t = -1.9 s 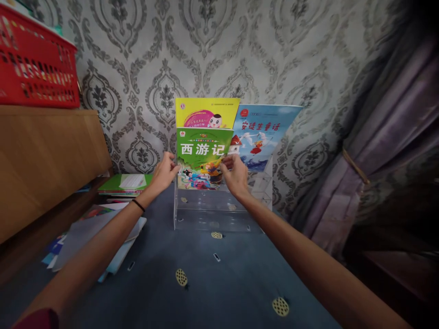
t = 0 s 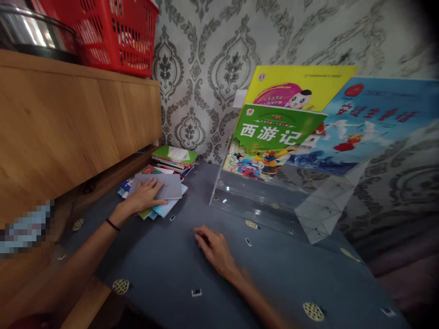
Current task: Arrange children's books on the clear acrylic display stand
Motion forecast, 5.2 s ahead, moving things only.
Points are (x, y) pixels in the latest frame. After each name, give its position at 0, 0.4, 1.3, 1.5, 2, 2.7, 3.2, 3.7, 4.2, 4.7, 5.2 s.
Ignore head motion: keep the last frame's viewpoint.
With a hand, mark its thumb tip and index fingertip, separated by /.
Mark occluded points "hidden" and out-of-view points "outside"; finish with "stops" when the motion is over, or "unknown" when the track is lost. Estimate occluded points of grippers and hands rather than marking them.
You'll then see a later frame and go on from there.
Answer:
grey notebook: (158, 186) (155, 186) (177, 229) (179, 237) (191, 252) (199, 259) (207, 261) (202, 257) (198, 258) (201, 259) (197, 256)
left hand: (164, 200)/(163, 184) (156, 197)/(162, 196) (178, 247)/(183, 245) (188, 256)/(185, 252) (163, 241)/(161, 244) (174, 238)/(175, 233) (186, 246)/(192, 237) (212, 267)/(218, 248) (212, 275)/(213, 248) (182, 257)/(180, 230) (202, 284)/(202, 255)
right hand: (196, 236)/(191, 236) (196, 238)/(191, 236) (206, 243)/(195, 231) (210, 248)/(198, 238) (215, 253)/(207, 247) (216, 247)/(223, 246) (223, 250)/(226, 244) (201, 249)/(198, 234) (209, 241)/(208, 226) (211, 246)/(212, 227) (214, 249)/(210, 236)

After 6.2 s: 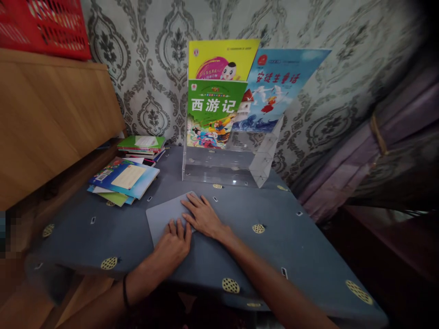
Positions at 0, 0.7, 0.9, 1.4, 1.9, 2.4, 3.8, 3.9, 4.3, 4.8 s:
grey notebook: (172, 221) (175, 215) (175, 215) (187, 206) (183, 216) stops
left hand: (177, 237)/(187, 224) (174, 233)/(185, 223) (174, 235)/(183, 226) (166, 216)/(173, 217) (173, 196)/(175, 200) (173, 205)/(179, 201) (152, 211)/(160, 207) stops
right hand: (183, 214)/(181, 202) (194, 223)/(188, 218) (193, 224)/(187, 219) (201, 207)/(200, 206) (203, 208)/(205, 212) (205, 203)/(206, 203) (178, 211)/(176, 201) (171, 215)/(169, 205) (156, 222)/(152, 215) (164, 243)/(155, 236)

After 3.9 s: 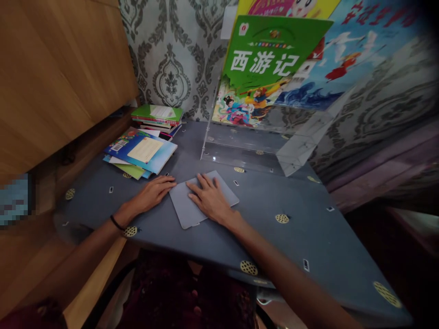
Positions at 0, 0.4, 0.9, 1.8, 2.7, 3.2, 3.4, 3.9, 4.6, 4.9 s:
grey notebook: (202, 197) (202, 197) (201, 198) (203, 196) (205, 200) (201, 200) (201, 200) (226, 166) (210, 199) (207, 200)
left hand: (170, 188)/(178, 186) (168, 186)/(176, 186) (169, 187)/(176, 185) (179, 225)/(193, 225) (206, 186)/(211, 181) (207, 182)/(212, 180) (197, 183)/(195, 179) (211, 162)/(202, 165) (193, 212)/(195, 218) (198, 214)/(202, 216)
right hand: (190, 194)/(187, 183) (175, 199)/(169, 192) (183, 221)/(173, 213) (203, 232)/(191, 225) (235, 214)/(226, 204) (221, 186)/(214, 179) (222, 184)/(214, 175) (241, 174)/(234, 166) (185, 204)/(173, 198) (191, 194)/(186, 183)

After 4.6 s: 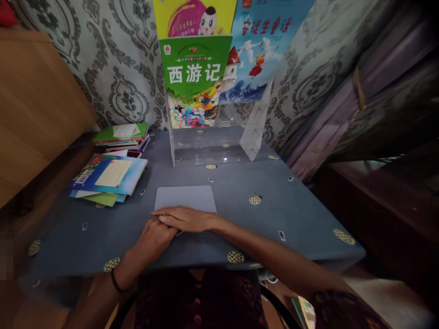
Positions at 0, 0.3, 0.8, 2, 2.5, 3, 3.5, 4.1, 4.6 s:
grey notebook: (185, 206) (184, 207) (183, 207) (183, 205) (173, 185) (178, 166) (187, 156) (197, 94) (198, 77)
left hand: (173, 223)/(176, 228) (176, 224)/(182, 224) (172, 224)/(184, 223) (174, 217)/(178, 222) (155, 186)/(155, 196) (163, 167)/(166, 172) (170, 158)/(168, 166) (172, 102)/(166, 111) (173, 87)/(167, 96)
right hand: (159, 219)/(149, 216) (168, 205)/(163, 196) (196, 217)/(187, 200) (204, 218)/(201, 209) (187, 186)/(185, 184) (193, 169)/(191, 175) (202, 159)/(203, 168) (217, 101)/(214, 104) (218, 85)/(216, 89)

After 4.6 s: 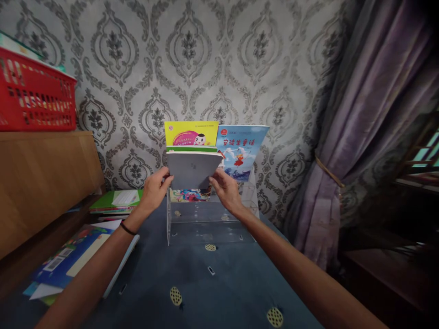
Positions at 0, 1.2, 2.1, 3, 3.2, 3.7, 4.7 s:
right hand: (209, 178)/(208, 178) (209, 179)/(209, 180) (208, 183)/(205, 177) (210, 185)/(206, 177) (211, 185)/(207, 177) (210, 186)/(206, 177) (207, 187)/(203, 182)

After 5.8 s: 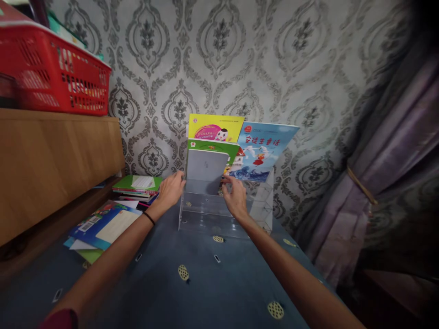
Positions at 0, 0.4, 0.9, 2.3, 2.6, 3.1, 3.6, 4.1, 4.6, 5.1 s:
blue picture book with cartoon fish: (109, 226) (109, 226) (109, 226) (109, 226) (117, 227) (116, 228) (125, 242) (142, 258) (161, 277) (174, 276)
left hand: (183, 181)/(183, 177) (184, 177)/(185, 174) (185, 175)/(185, 175) (138, 210)/(140, 205) (113, 224)/(112, 216) (112, 225)/(115, 216) (133, 254)/(136, 233) (134, 276)/(150, 257) (158, 305)/(169, 281) (167, 301)/(166, 297)
right hand: (224, 186)/(221, 176) (222, 186)/(219, 180) (221, 186)/(217, 180) (202, 231)/(194, 226) (175, 254)/(168, 250) (130, 237)/(137, 237) (145, 252)/(156, 256) (168, 268)/(174, 271) (193, 261)/(196, 258) (202, 254)/(197, 259)

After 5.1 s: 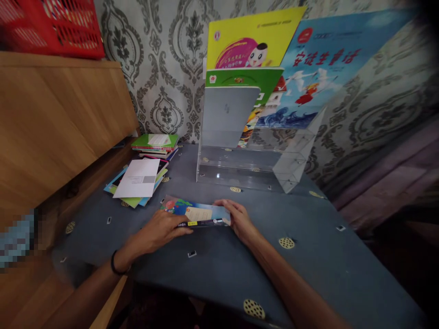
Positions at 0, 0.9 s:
right hand: (221, 199)/(216, 203) (217, 210)/(214, 209)

